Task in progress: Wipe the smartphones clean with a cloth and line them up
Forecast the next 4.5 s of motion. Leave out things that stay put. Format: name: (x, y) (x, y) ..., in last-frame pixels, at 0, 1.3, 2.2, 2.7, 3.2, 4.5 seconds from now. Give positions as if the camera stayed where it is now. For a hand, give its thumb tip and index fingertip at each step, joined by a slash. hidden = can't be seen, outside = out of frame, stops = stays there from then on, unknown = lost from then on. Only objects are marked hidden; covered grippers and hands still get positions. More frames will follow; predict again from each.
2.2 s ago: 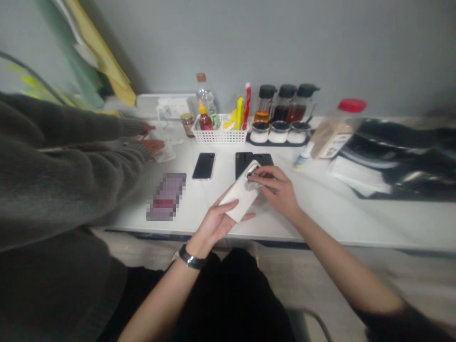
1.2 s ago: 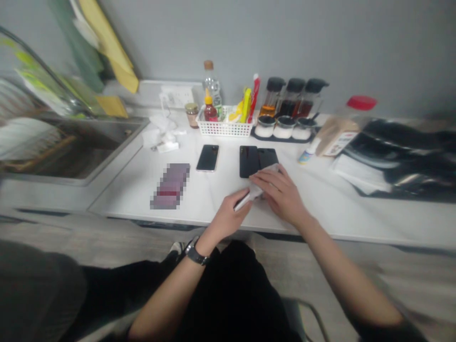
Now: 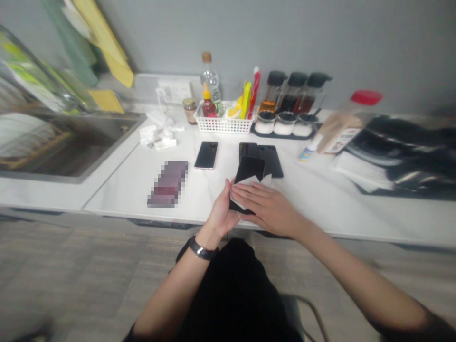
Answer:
white-backed smartphone: (247, 183) hidden (254, 186) (251, 185) (252, 185) (252, 193)
white wiping cloth: (249, 188) (247, 185) (263, 162) (262, 172) (259, 182) (256, 175)
right hand: (241, 213)/(231, 187) (238, 232)/(231, 187) (250, 203)/(250, 162) (253, 209)/(253, 169) (251, 220)/(249, 179) (244, 216)/(243, 174)

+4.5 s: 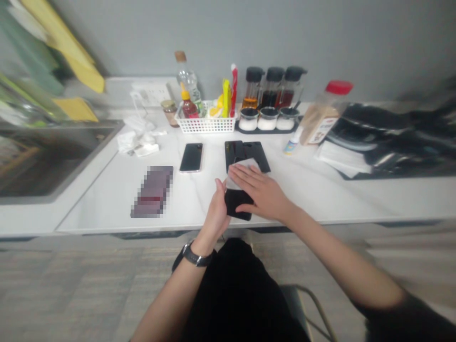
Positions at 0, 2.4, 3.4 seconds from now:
white-backed smartphone: (241, 192) (239, 181) (237, 189)
white wiping cloth: (242, 173) (238, 190) (252, 174)
left hand: (216, 176)/(235, 172) (232, 185)/(233, 188) (233, 187)/(237, 190)
right hand: (234, 216)/(228, 173) (246, 207)/(228, 199) (257, 172)/(246, 160)

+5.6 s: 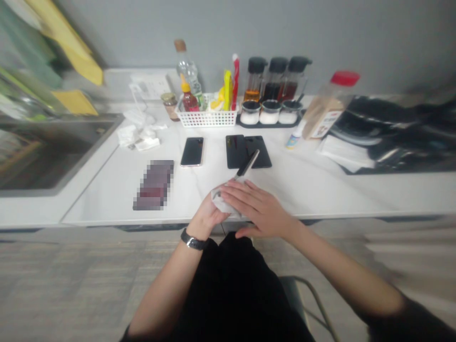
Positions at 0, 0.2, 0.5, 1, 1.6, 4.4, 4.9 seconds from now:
white-backed smartphone: (241, 175) (244, 196) (250, 181) (249, 173) (247, 184) (248, 175) (249, 174)
white wiping cloth: (227, 197) (250, 166) (263, 152) (273, 162) (255, 159) (226, 189) (223, 193)
left hand: (232, 185)/(233, 186) (244, 183)/(246, 182) (250, 184)/(247, 179) (245, 182)/(238, 173) (250, 190)/(251, 179) (239, 193)/(240, 191) (238, 195)/(239, 191)
right hand: (234, 241)/(225, 191) (256, 189)/(252, 156) (271, 160)/(263, 148) (273, 159)/(276, 174) (266, 164)/(257, 169) (231, 208)/(225, 176) (225, 218)/(220, 183)

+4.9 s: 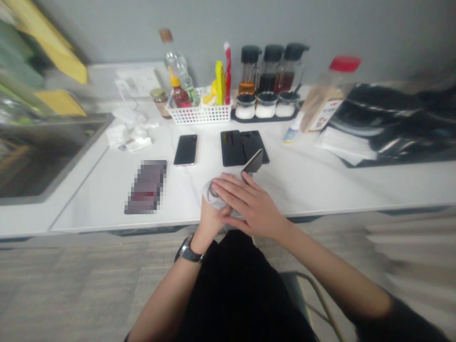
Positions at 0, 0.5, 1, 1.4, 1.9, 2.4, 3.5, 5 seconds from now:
white-backed smartphone: (244, 172) (244, 171) (232, 179) (241, 149) (246, 161) (241, 167) hidden (252, 173)
white wiping cloth: (217, 194) (216, 193) (249, 171) (267, 145) (254, 142) (251, 152) (234, 172) (279, 157)
left hand: (234, 194)/(235, 189) (233, 193)/(235, 190) (240, 178)/(234, 177) (254, 150)/(242, 147) (251, 159)/(256, 149) (238, 163)/(244, 158) unknown
right hand: (220, 220)/(213, 183) (224, 212)/(215, 180) (248, 172)/(239, 169) (272, 148)/(261, 149) (263, 155)/(249, 154) (255, 169)/(253, 145) (244, 184)/(222, 177) (283, 155)/(273, 149)

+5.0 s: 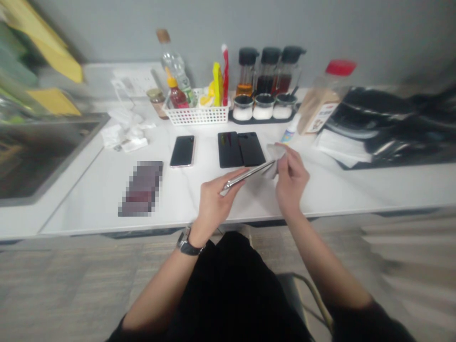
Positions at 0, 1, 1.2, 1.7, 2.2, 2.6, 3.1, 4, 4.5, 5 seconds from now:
white-backed smartphone: (248, 176) (238, 182) (243, 178) (244, 176) (244, 175) (242, 174) (243, 176) (238, 178) (229, 184) (242, 151)
white wiping cloth: (275, 160) (255, 173) (235, 179) (230, 180) (229, 179) (228, 180) (226, 186) (239, 172) (238, 176) (261, 164)
left hand: (245, 182)/(247, 170) (236, 187)/(236, 174) (229, 191)/(235, 189) (229, 190)/(232, 193) (229, 189)/(232, 188) (227, 189)/(232, 184) (227, 189)/(226, 172) (229, 188)/(221, 166) (230, 186)/(222, 168) (250, 164)/(253, 155)
right hand: (279, 158)/(269, 151) (258, 178)/(248, 157) (241, 197)/(223, 174) (237, 194)/(220, 175) (239, 192)/(221, 172) (236, 195)/(216, 174) (238, 194)/(219, 174) (244, 185)/(227, 165) (247, 179)/(235, 167) (259, 156)/(254, 168)

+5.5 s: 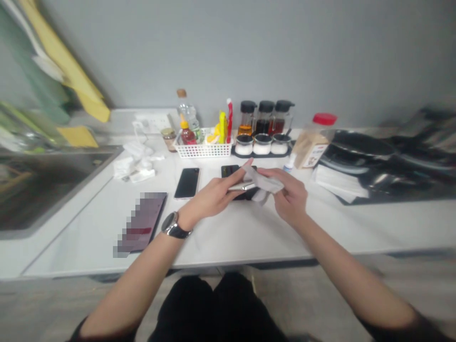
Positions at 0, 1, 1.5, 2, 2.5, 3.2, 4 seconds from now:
white-backed smartphone: (243, 187) (242, 190) (238, 185) hidden hidden (232, 198) (231, 192)
white wiping cloth: (262, 183) (240, 193) (250, 179) (237, 195) (243, 195) (257, 172) (235, 172)
left hand: (241, 191)/(252, 161) (234, 195)/(247, 177) (232, 189)/(240, 167) (230, 194)/(243, 169) (236, 196)/(252, 173) (242, 179)/(245, 202) (222, 172)/(240, 172)
right hand: (268, 184)/(256, 172) (251, 188)/(243, 177) (256, 184)/(248, 167) (250, 188)/(246, 175) (249, 193)/(240, 190) (267, 158)/(266, 175) (235, 196)/(224, 174)

